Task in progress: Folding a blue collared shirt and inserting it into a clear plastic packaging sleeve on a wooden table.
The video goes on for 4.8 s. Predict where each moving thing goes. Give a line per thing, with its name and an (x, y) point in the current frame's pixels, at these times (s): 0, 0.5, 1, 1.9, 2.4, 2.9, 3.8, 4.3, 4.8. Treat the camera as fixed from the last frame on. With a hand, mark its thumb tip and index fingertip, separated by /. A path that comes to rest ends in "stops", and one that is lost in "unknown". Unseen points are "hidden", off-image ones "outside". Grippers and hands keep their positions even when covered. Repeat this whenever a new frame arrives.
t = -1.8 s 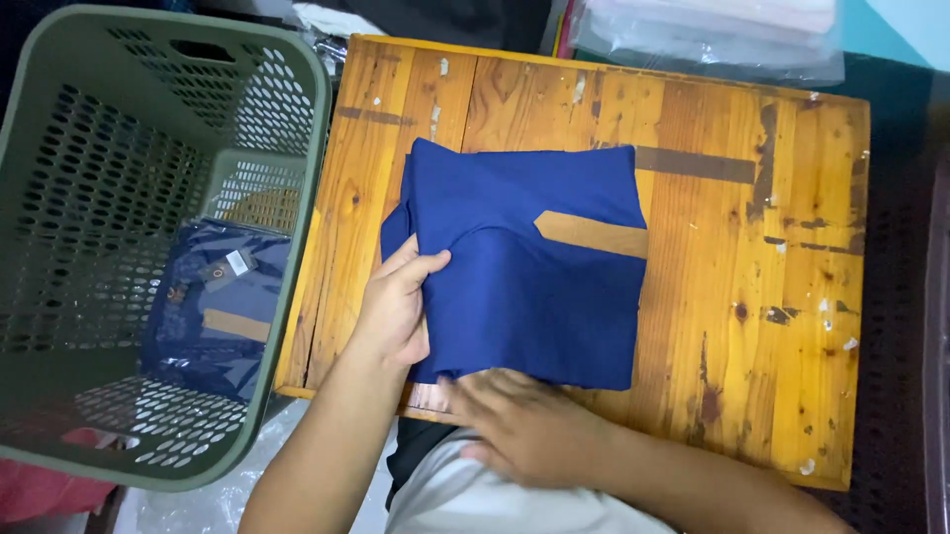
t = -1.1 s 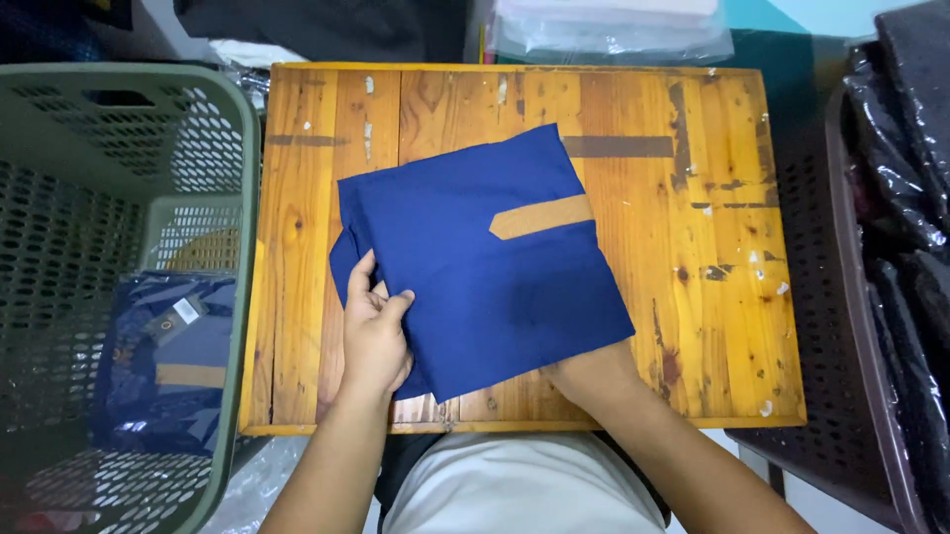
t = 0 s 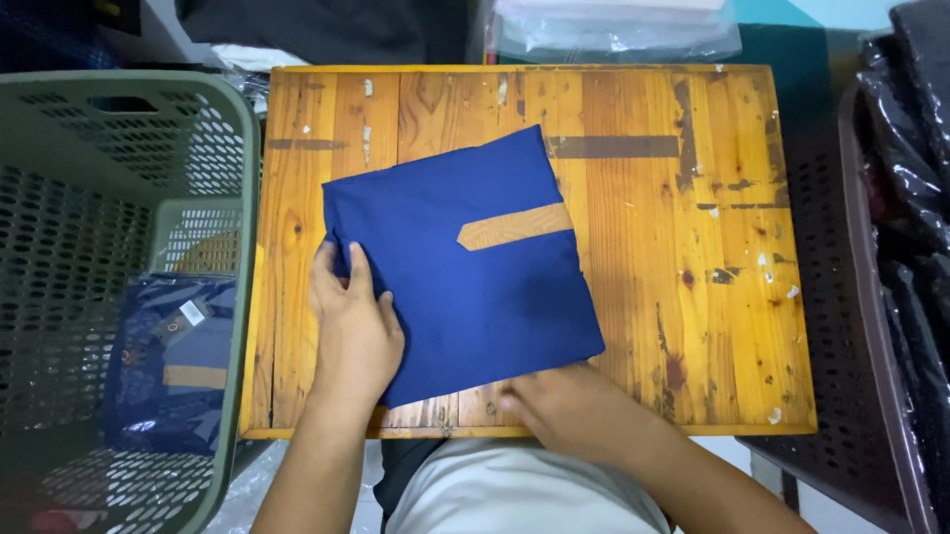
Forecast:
blue collared shirt with tan stripe: (460, 267) (445, 267) (459, 275) (467, 272) (466, 270) (476, 272) (458, 266) (521, 271) (521, 271)
left hand: (384, 293)/(355, 245) (502, 325)/(480, 249) (461, 312)/(417, 231) (421, 251)/(367, 205) (391, 230)/(353, 182) (362, 208)/(350, 214) (442, 350)/(401, 218) (403, 293)/(381, 208) (421, 368)/(381, 229)
right hand: (503, 401)/(507, 402) (507, 300)/(535, 232) (553, 276)/(562, 231) (546, 146)/(565, 156) (535, 134)/(550, 100) (512, 111)/(528, 129) (517, 250)/(528, 183) (527, 337)/(516, 249) (530, 363)/(528, 239)

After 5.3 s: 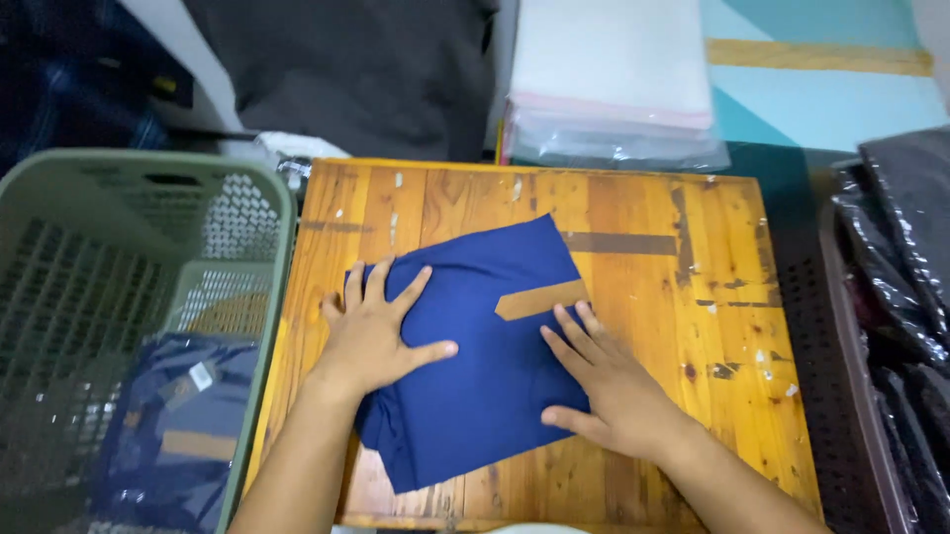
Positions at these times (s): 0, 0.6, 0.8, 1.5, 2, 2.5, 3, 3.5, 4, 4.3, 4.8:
left hand: (456, 348)/(428, 270) (447, 223)/(443, 216) (415, 215)/(416, 218) (424, 221)/(427, 216) (427, 222)/(429, 216) (427, 222)/(429, 216) stops
right hand: (542, 415)/(545, 331) (609, 167)/(617, 151) (598, 162)/(614, 133) (628, 159)/(647, 125) (676, 136)/(678, 125) (621, 146)/(630, 133) (618, 121)/(622, 141) (622, 126)/(621, 136) (625, 124)/(625, 125) (623, 122)/(621, 110) (622, 128)/(634, 128)

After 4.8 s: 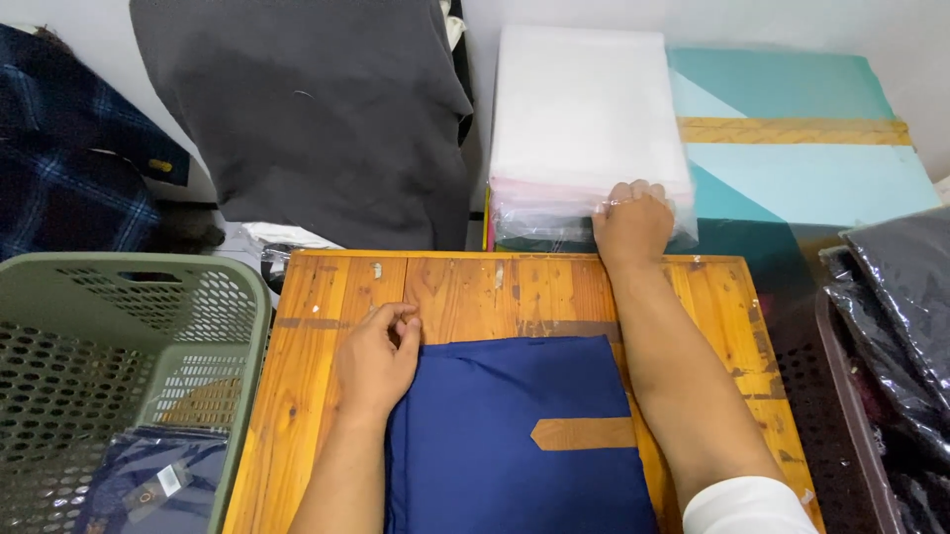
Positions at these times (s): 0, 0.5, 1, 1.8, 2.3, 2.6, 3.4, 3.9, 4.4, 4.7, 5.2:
blue collared shirt with tan stripe: (514, 449) (514, 449) (514, 449) (514, 449) (514, 449) (514, 449) (528, 456) (597, 439) (615, 465) stops
clear plastic packaging sleeve: (588, 139) (587, 137) (580, 151) (577, 321) (551, 404) (446, 482) (523, 459) (350, 407) (415, 467) (368, 487) outside
left hand: (412, 319)/(414, 313) (414, 320)/(416, 313) (414, 321)/(417, 314) (509, 394)/(522, 385) (426, 473)/(445, 456) outside (433, 524)/(445, 475) (309, 532)/(297, 487) outside outside (492, 519)/(485, 500)
right hand: (604, 209)/(616, 209) (609, 220)/(611, 227) (611, 261)/(613, 254) (535, 432)/(553, 440) (620, 465)/(622, 439) (585, 494)/(614, 391) (605, 453)/(624, 411) (699, 457)/(717, 439) (657, 439)/(690, 363) (592, 403)/(610, 331) (583, 349)/(571, 314)

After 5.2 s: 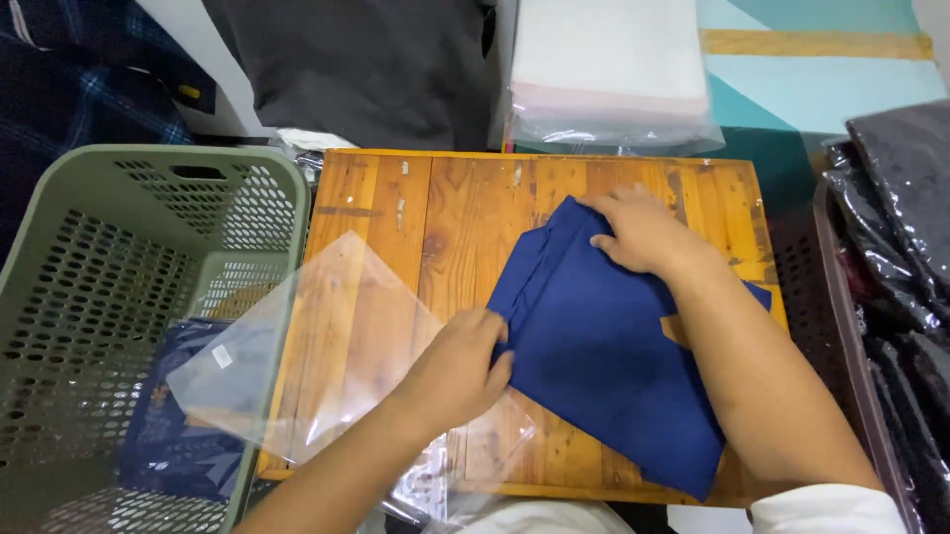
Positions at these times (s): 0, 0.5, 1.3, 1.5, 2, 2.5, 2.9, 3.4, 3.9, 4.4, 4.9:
blue collared shirt with tan stripe: (620, 341) (618, 339) (621, 332) (623, 330) (630, 323) (628, 321) (599, 359) (622, 319) (617, 314) (590, 316) (585, 309)
left hand: (508, 356)/(502, 344) (523, 340)/(511, 335) (534, 325)/(522, 300) (556, 375)/(564, 344) (523, 349)/(498, 313) (532, 323)/(522, 292) (518, 325)/(509, 301) (472, 351)/(503, 286) (515, 345)/(516, 302) (513, 297)/(496, 299) (496, 336)/(483, 265)
right hand: (594, 237)/(584, 207) (590, 219)/(593, 214) (575, 196)/(604, 222) (613, 234)/(637, 211) (525, 424)/(540, 346) (559, 375)/(554, 322) (597, 344)/(572, 309) (706, 303)/(696, 252) (695, 264)/(682, 239) (657, 271)/(646, 265) (644, 279)/(665, 252)

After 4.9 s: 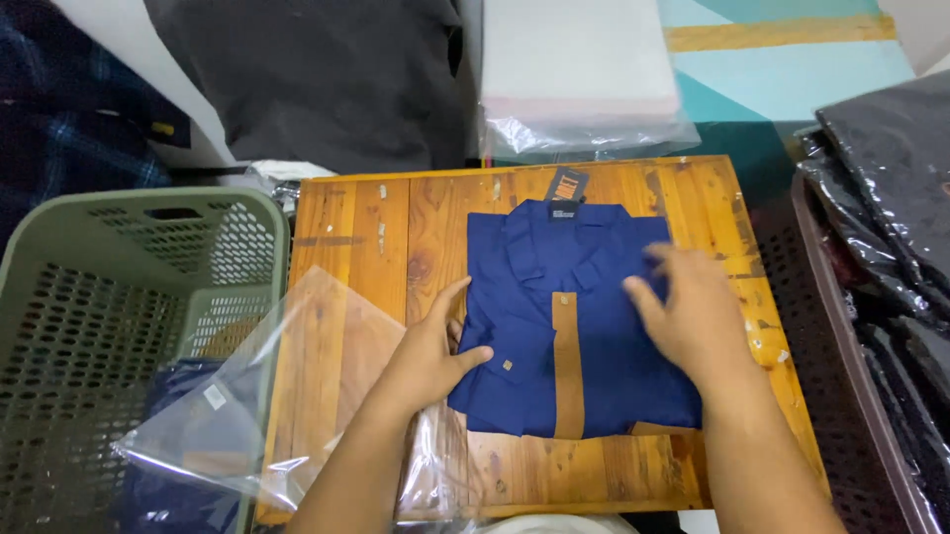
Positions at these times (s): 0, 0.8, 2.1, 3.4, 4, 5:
clear plastic packaging sleeve: (304, 406) (304, 406) (335, 404) (381, 313) (366, 305) (376, 307)
left hand: (485, 354)/(466, 282) (481, 329)/(475, 285) (461, 391)/(440, 348) (467, 423)/(450, 334) (407, 377)/(420, 352) (465, 388)/(462, 354)
right hand: (629, 282)/(648, 253) (541, 293)/(544, 272) (508, 355)/(496, 334) (584, 262)/(588, 255) (644, 277)/(670, 244) (630, 284)/(663, 281)

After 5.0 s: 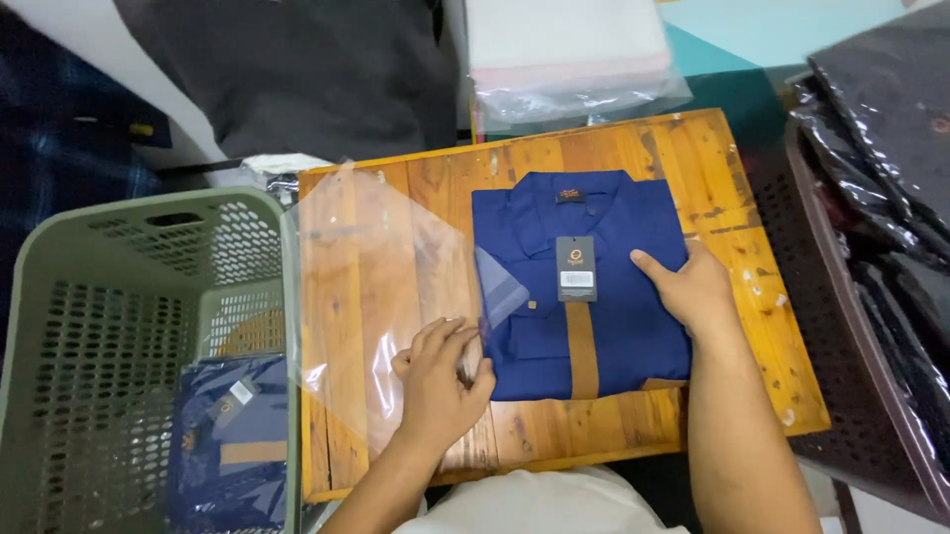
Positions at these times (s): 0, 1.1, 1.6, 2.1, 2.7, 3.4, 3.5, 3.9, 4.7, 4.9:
blue collared shirt with tan stripe: (582, 289) (590, 289) (590, 290) (613, 324) (603, 318) (590, 307) (584, 309) (585, 309) (566, 305) (567, 303)
clear plastic packaging sleeve: (393, 297) (400, 303) (390, 277) (371, 231) (386, 229) (388, 220) (386, 219) (387, 219) (340, 236) (343, 232)
left hand: (486, 364)/(480, 332) (494, 364)/(479, 324) (472, 317)/(476, 309) (466, 254)/(466, 256) (480, 320)/(491, 279) (483, 301)/(491, 283) (491, 292)/(494, 284) (505, 285)/(502, 269) (475, 283)/(462, 288) (454, 295)/(461, 289)
right hand: (635, 251)/(666, 244) (647, 254)/(680, 232) (646, 254)/(681, 222) (644, 282)/(659, 232) (651, 247)/(634, 249) (596, 235)/(600, 217) (579, 251)/(590, 232) (499, 342)/(550, 280) (602, 219)/(591, 219) (607, 213)/(590, 215)

